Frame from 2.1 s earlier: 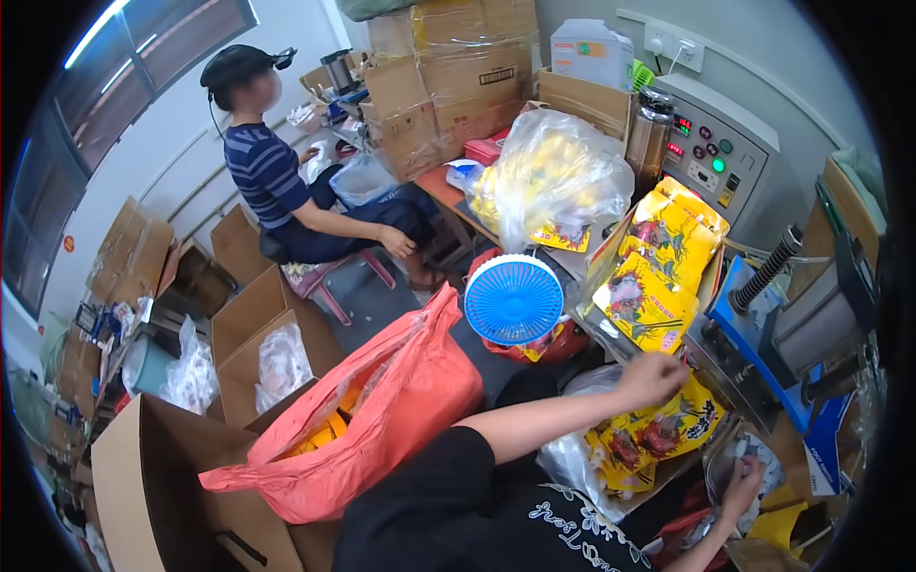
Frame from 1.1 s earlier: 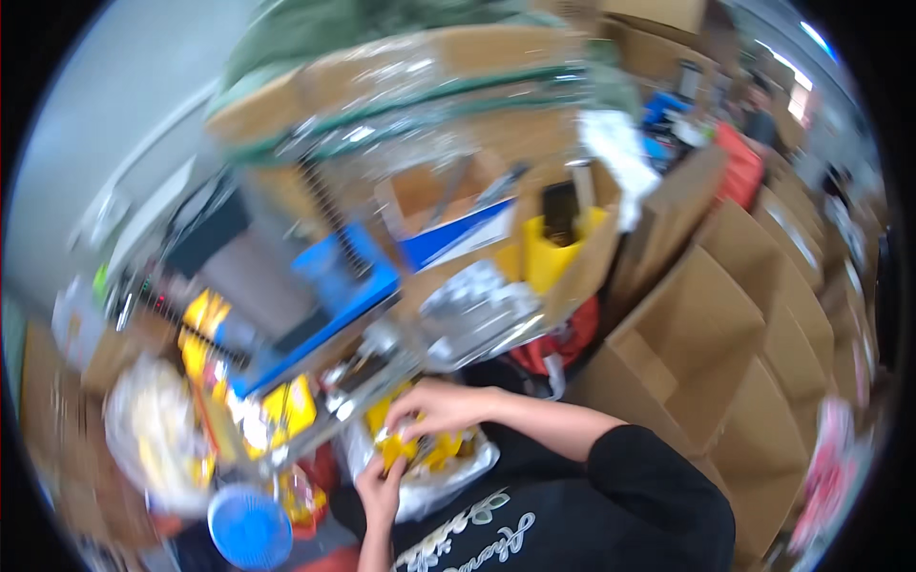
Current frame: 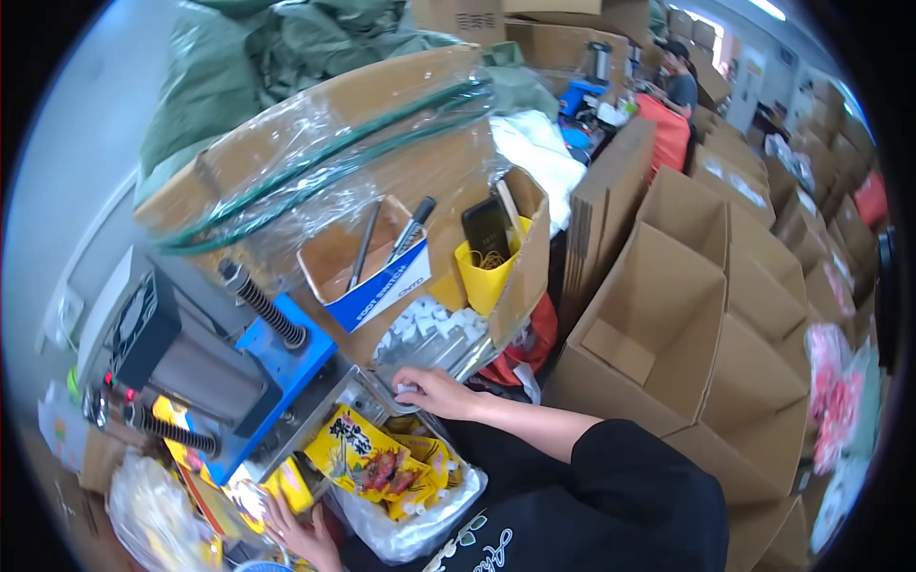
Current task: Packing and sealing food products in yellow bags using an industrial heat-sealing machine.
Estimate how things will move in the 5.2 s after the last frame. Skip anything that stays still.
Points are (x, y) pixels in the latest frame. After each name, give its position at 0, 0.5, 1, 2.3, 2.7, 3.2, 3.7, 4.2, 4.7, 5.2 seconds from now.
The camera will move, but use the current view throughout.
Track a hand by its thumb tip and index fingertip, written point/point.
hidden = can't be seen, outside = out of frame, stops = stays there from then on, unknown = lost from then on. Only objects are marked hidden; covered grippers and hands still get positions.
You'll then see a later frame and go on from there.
yellow printed pouch: (272, 493) (355, 481) (377, 483) (365, 452) hidden hidden hidden hidden hidden hidden
yellow printed pouch: hidden (263, 484) (263, 484) (287, 490) (325, 482) (394, 471) (371, 444) (377, 445) hidden hidden
yellow printed pouch: hidden hidden hidden hidden (262, 486) (262, 486) (262, 486) (288, 495) (379, 493) (362, 451)
white plastic spout: (405, 389) (375, 456) (389, 446) hidden hidden hidden hidden hidden hidden hidden
white plastic spout: hidden hidden hidden hidden (417, 328) (387, 454) hidden hidden hidden hidden
white plastic spout: hidden hidden hidden hidden hidden hidden hidden (422, 390) (383, 468) hidden
left hand: (300, 508)/(270, 493) (359, 504)/(353, 502) (387, 494)/(381, 488) (302, 514)/(285, 501) (331, 508)/(328, 506) (395, 490)/(394, 489) (344, 447)/(354, 445) (311, 508)/(289, 497) (390, 500)/(387, 496) (346, 446)/(354, 445)
right hand: (403, 395)/(399, 385) (385, 459)/(375, 445) (395, 452)/(385, 443) (457, 449)/(446, 442) (418, 333)/(414, 321) (391, 457)/(380, 446) (418, 380)/(410, 366) (430, 394)/(416, 381) (388, 471)/(375, 458) (399, 375)/(386, 361)

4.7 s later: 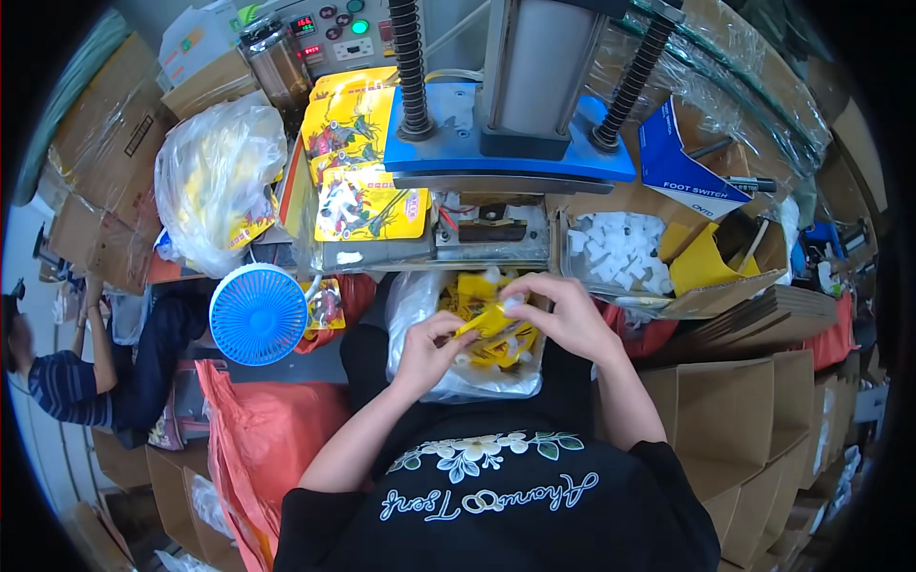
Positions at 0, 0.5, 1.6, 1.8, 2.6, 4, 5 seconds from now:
yellow printed pouch: (488, 319) (498, 273) hidden hidden hidden hidden hidden
yellow printed pouch: (372, 213) (372, 213) (486, 312) (492, 287) (500, 278) hidden hidden
yellow printed pouch: hidden hidden (370, 214) (370, 214) (376, 237) (495, 276) hidden
yellow printed pouch: hidden hidden hidden hidden hidden (394, 235) (485, 292)
white plastic spout: hidden (578, 239) (506, 290) (494, 223) hidden hidden hidden
left hand: (468, 333)/(466, 328) (481, 256)/(484, 262) (468, 323)/(463, 320) (479, 276)/(479, 282) (379, 274)/(375, 263) (416, 271)/(394, 231) (476, 279)/(476, 288)
right hand: (516, 309)/(513, 288) (581, 249)/(581, 229) (508, 297)/(505, 279) (561, 257)/(569, 235) (606, 272)/(608, 257) (591, 251)/(586, 239) (558, 271)/(563, 244)

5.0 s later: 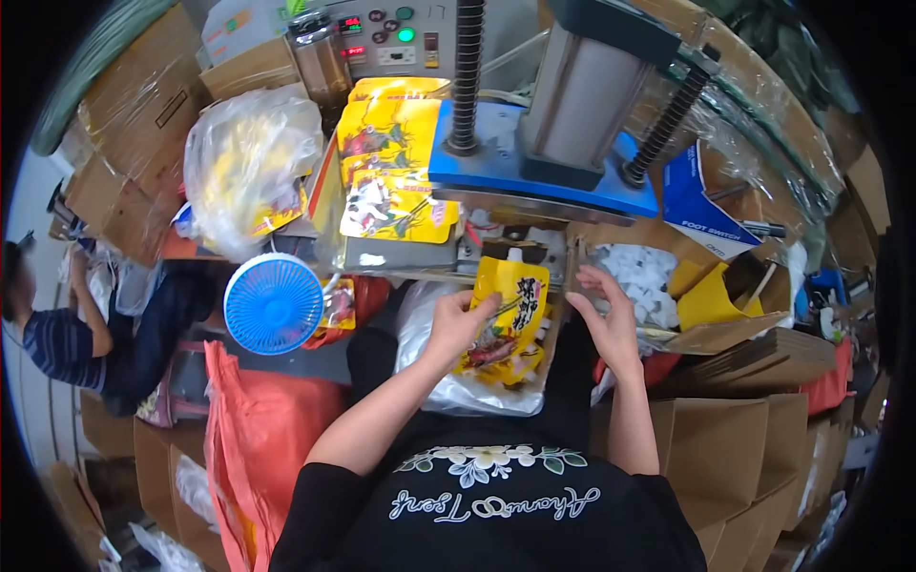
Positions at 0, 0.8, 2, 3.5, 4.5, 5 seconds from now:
yellow printed pouch: (504, 312) (523, 292) hidden hidden hidden hidden
yellow printed pouch: (398, 216) (401, 245) (513, 292) hidden hidden hidden
yellow printed pouch: hidden hidden (399, 208) (509, 296) hidden hidden
clear plastic bag of yellow pouches: (479, 366) (479, 366) (479, 366) (479, 366) (482, 348) (492, 354)
left hand: (498, 298)/(496, 306) (403, 278)/(400, 262) (476, 252)/(472, 247) (502, 275)/(508, 285) (399, 317)/(396, 312) (381, 303)/(378, 303)
right hand: (577, 299)/(585, 274) (623, 294)/(622, 296) (607, 282)/(610, 260) (506, 361)/(511, 350) (554, 310)/(555, 307) (543, 325)/(540, 320)

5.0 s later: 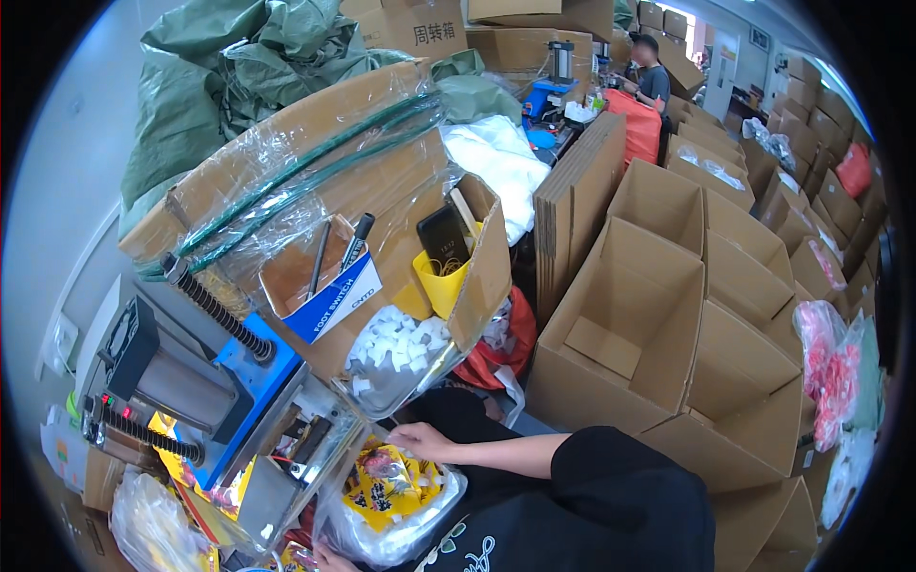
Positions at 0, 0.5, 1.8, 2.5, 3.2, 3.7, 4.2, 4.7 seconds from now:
left hand: (316, 540)/(319, 540) (286, 560)/(283, 556) (287, 558)/(291, 547) (288, 563)/(290, 546) (284, 544)/(304, 535) (405, 499)/(395, 480) (387, 490)/(401, 490) (372, 493)/(380, 495)
right hand: (393, 439)/(391, 437) (436, 410)/(430, 410) (466, 396)/(459, 401) (441, 389)/(440, 397) (430, 400)/(429, 411) (386, 503)/(386, 497) (390, 488)/(384, 487) (394, 506)/(392, 505)

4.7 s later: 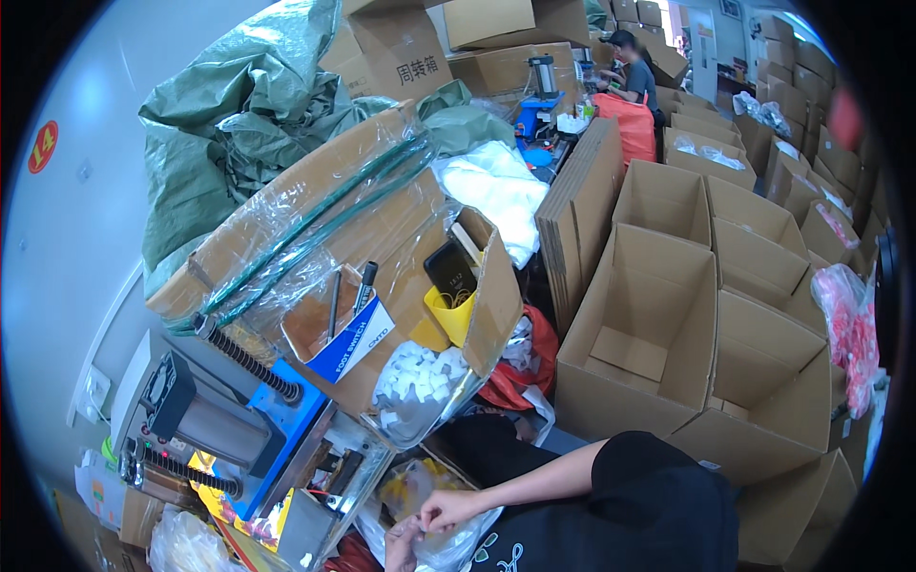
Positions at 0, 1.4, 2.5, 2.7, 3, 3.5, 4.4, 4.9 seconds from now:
clear plastic bag of yellow pouches: (429, 512) (433, 513) (432, 517) (433, 516) (431, 512) (429, 511) (426, 514) (450, 505)
left hand: (409, 517)/(417, 518) (417, 504)/(416, 498) (431, 514)/(423, 514) (423, 517)/(417, 516) (414, 515)/(410, 519) (423, 526)/(422, 535) (414, 510)/(412, 511) (381, 475)/(372, 474)
right hand: (430, 527)/(428, 526) (422, 496)/(422, 494) (413, 504)/(409, 502) (413, 512)/(406, 509) (425, 512)/(415, 510) (427, 498)/(425, 498) (451, 519)/(461, 514) (515, 521)/(515, 525)

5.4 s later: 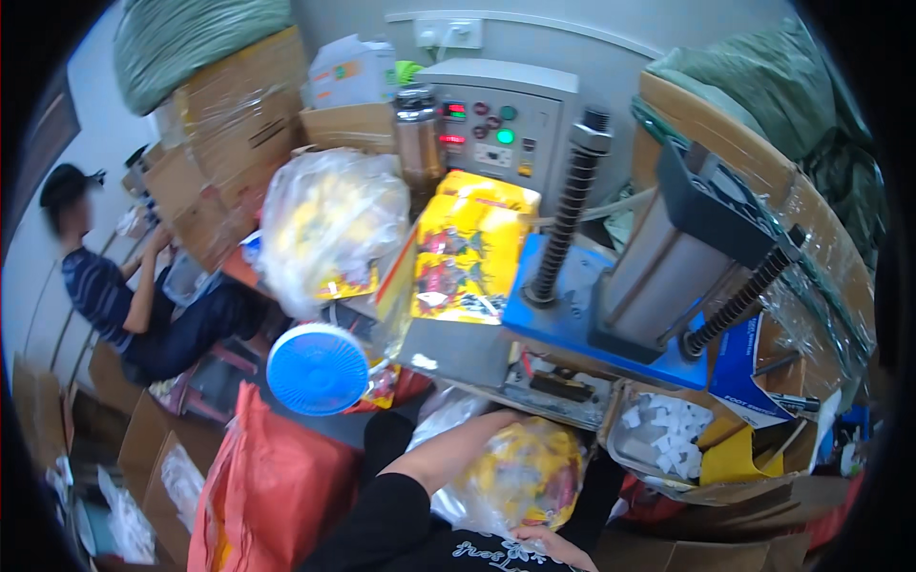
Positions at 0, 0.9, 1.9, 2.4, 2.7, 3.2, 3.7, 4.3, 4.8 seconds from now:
clear plastic bag of yellow pouches: (522, 475) (585, 507) outside outside hidden hidden hidden hidden hidden
empty clear plastic bag: hidden (478, 408) (478, 408) (478, 408) (478, 408) (478, 408) (478, 408) (484, 444) (481, 449)
left hand: (559, 428)/(561, 419) (633, 443)/(633, 432) (438, 433)/(428, 417) (537, 443)/(536, 426) (543, 442)/(543, 426) (538, 441)/(535, 427) (530, 435)/(526, 424) (398, 437)/(395, 441) (401, 446)/(400, 444)
right hand: (512, 549)/(499, 537) outside/(546, 542) outside unknown

